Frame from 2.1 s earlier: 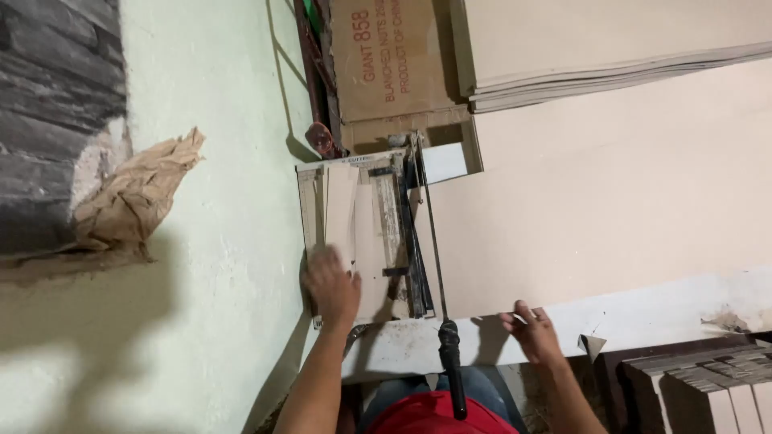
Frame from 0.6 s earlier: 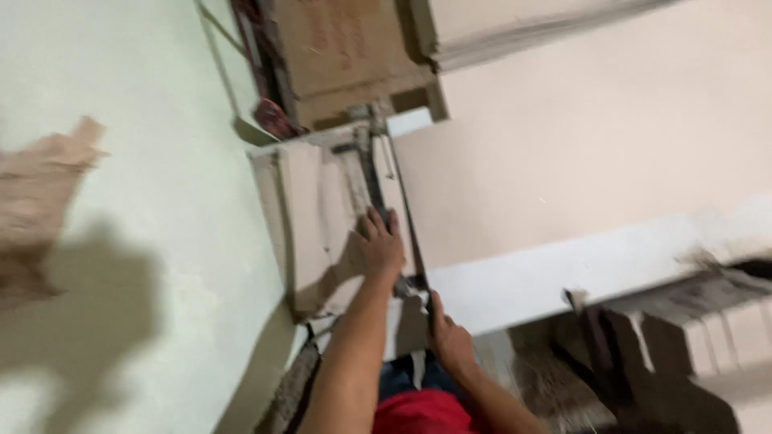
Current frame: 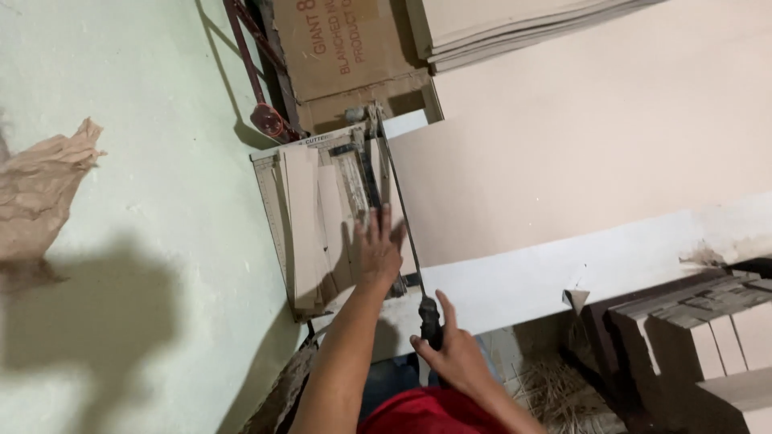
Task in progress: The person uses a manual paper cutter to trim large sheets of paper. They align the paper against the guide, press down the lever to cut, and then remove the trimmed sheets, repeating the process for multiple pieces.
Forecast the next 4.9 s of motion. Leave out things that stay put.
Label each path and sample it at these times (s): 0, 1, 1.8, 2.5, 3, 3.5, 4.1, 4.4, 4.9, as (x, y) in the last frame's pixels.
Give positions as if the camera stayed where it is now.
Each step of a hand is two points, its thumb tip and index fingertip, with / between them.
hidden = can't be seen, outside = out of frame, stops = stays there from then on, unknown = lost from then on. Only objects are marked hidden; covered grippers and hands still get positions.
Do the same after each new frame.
paper cutter lever with black handle: (421, 283) (420, 283) (416, 264) (416, 276) (421, 281) (421, 281) (416, 269) stops
beige paper strip: hidden hidden (388, 200) (387, 206) (308, 211) (304, 214) hidden hidden hidden
left hand: (390, 254)/(405, 217) (382, 263)/(378, 233) (397, 264)/(385, 214) (411, 258)/(405, 246) (315, 286)/(327, 279) (398, 260)/(385, 225) (395, 262)/(386, 210) (396, 251)/(385, 210) (394, 275)/(413, 240)
right hand: (414, 339)/(437, 291) (479, 265)/(476, 275) (422, 331)/(432, 291) (421, 333)/(439, 288) (514, 239)/(517, 251) (483, 260)/(482, 267) (415, 336)/(428, 297) (423, 332)/(433, 297) (421, 327)/(436, 285)

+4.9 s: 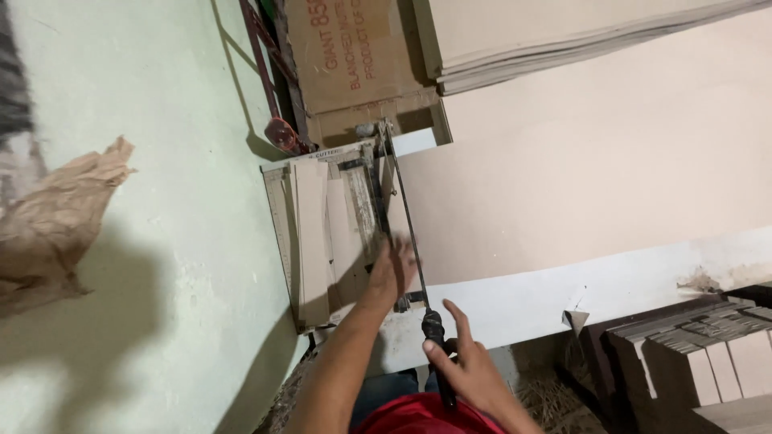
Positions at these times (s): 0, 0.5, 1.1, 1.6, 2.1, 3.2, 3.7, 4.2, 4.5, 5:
large beige paper sheet: (597, 193) (596, 196) (576, 189) (576, 189) (576, 189) (576, 189) (576, 189) (576, 189) (576, 189) (582, 206)
beige paper strip: (396, 221) (313, 224) (312, 228) hidden hidden hidden hidden hidden hidden hidden
beige paper strip: hidden hidden hidden (397, 216) (391, 228) (311, 229) hidden hidden hidden hidden
beige paper strip: hidden hidden hidden hidden hidden hidden (397, 214) (397, 214) (399, 228) (314, 219)
left hand: (398, 287)/(418, 253) (328, 294)/(339, 287) (406, 274)/(391, 227) (404, 277)/(393, 225) (401, 290)/(403, 294) (405, 280)/(391, 221) (402, 275)/(393, 221) (406, 276)/(397, 223) (415, 287)/(416, 289) (327, 291)/(344, 278)
right hand: (428, 342)/(442, 300) (515, 263)/(515, 275) (465, 277)/(465, 290) (429, 340)/(437, 304) (463, 306)/(457, 302) (476, 270)/(477, 291) (430, 341)/(436, 305) (427, 344)/(438, 304) (455, 311)/(449, 299) (517, 271)/(519, 285)

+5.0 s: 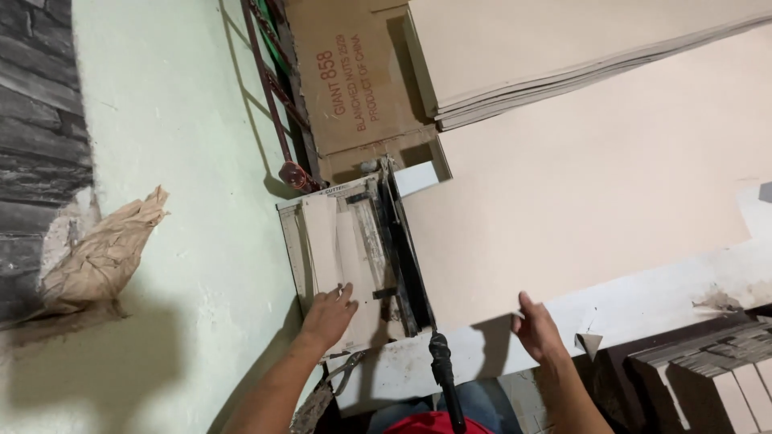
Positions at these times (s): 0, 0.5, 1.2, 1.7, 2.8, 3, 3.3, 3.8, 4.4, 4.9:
large beige paper sheet: (573, 227) (551, 219) (557, 215) (559, 212) (546, 214) (546, 214) (546, 214) (554, 216) (539, 231) (529, 228)
beige paper strip: hidden hidden (402, 245) (346, 253) (310, 262) (310, 262) (310, 262) (310, 262) hidden hidden
beige paper strip: hidden hidden hidden hidden hidden (402, 240) (401, 239) (341, 254) (322, 243) (321, 256)
left hand: (337, 318)/(353, 305) (419, 304)/(396, 253) (414, 302)/(402, 254) (371, 330)/(371, 330) (411, 302)/(397, 251) (412, 308)/(400, 249) (420, 297)/(409, 251) (364, 330)/(362, 325) (331, 260)/(299, 245) (402, 277)/(383, 240)
right hand: (518, 293)/(522, 307) (479, 292)/(473, 312) (433, 364)/(444, 330) (507, 285)/(528, 291) (413, 371)/(439, 323) (436, 361)/(444, 330) (427, 360)/(446, 328) (511, 285)/(528, 292) (502, 298)/(493, 305) (499, 295)/(492, 307)

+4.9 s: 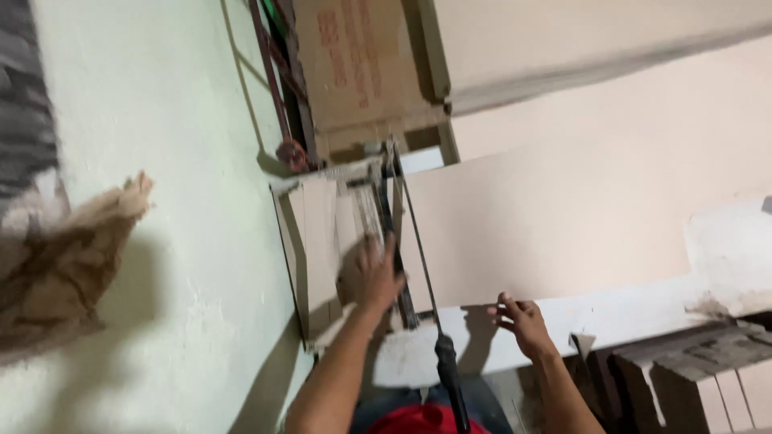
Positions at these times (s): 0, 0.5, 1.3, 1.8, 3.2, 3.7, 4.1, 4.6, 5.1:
paper cutter lever with black handle: (435, 315) (434, 300) (436, 306) (436, 306) (436, 306) (436, 306) (436, 306) (431, 286) (436, 310)
large beige paper sheet: (543, 225) (552, 215) (552, 215) (552, 233) (544, 224) (543, 236) (528, 211) stops
beige paper strip: hidden hidden (399, 243) (322, 234) (324, 241) hidden hidden hidden hidden
beige paper strip: hidden hidden hidden hidden (406, 239) (322, 234) (324, 238) hidden hidden
left hand: (405, 268)/(388, 228) (408, 282)/(398, 235) (408, 306)/(415, 305) (345, 304)/(354, 289) (409, 279)/(419, 283) (359, 290)/(372, 275) (420, 282)/(401, 237) (410, 280)/(402, 229) (412, 303)/(410, 314)
right hand: (503, 291)/(495, 302) (432, 351)/(448, 319) (486, 313)/(484, 312) (523, 299)/(527, 306) (471, 331)/(462, 319) (511, 294)/(509, 302) (483, 286)/(477, 304) (442, 358)/(447, 318) (460, 304)/(450, 295)

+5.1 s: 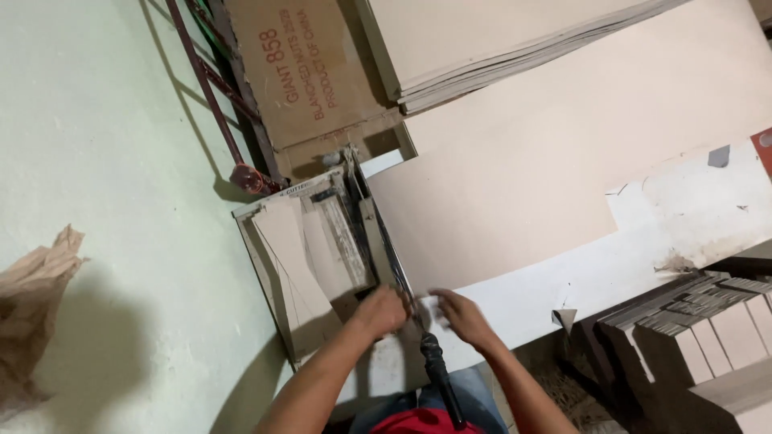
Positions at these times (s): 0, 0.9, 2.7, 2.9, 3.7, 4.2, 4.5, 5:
large beige paper sheet: (492, 203) (493, 234) (480, 220) (480, 220) (554, 293) (621, 328) (536, 236) (532, 219)
beige paper strip: (378, 247) (288, 258) (292, 260) hidden hidden hidden hidden hidden
beige paper strip: hidden hidden (378, 241) (365, 252) (289, 260) (289, 269) stops
left hand: (394, 313)/(393, 324) (324, 312)/(333, 298) (378, 287)/(395, 258) (388, 313)/(390, 316) (320, 312)/(273, 287) (346, 339)/(301, 318) (383, 396)/(348, 366) (374, 432)/(357, 407)
right hand: (438, 307)/(428, 300) (502, 297)/(504, 303) (414, 374)/(431, 329) (444, 347)/(437, 329) (589, 337)/(592, 351) (696, 288)/(690, 293) (574, 196)/(578, 172) (533, 287)/(538, 291)

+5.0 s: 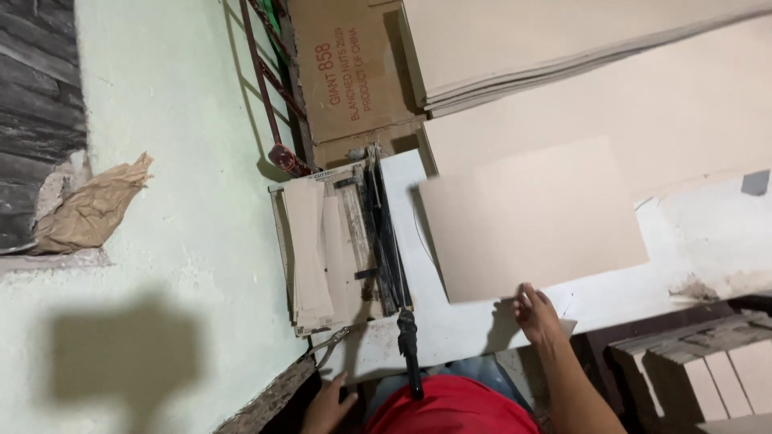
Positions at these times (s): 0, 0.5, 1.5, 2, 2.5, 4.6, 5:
large beige paper sheet: (533, 219) (482, 261) (471, 209) stops
beige paper strip: hidden hidden hidden (384, 229) (381, 238) (311, 238) hidden
beige paper strip: hidden hidden hidden hidden hidden (374, 236) (304, 220)
left hand: (358, 393)/(347, 371) (362, 367)/(360, 345) (386, 271)/(376, 231) (385, 271)/(377, 227) (392, 295)/(389, 302) (392, 312)/(391, 299) (331, 266)/(324, 238)
right hand: (526, 284)/(535, 292) (473, 322)/(477, 329) (442, 287)/(445, 300) (410, 337)/(416, 307) (425, 309)/(423, 309) (426, 308)/(420, 308) (474, 263)/(490, 276)

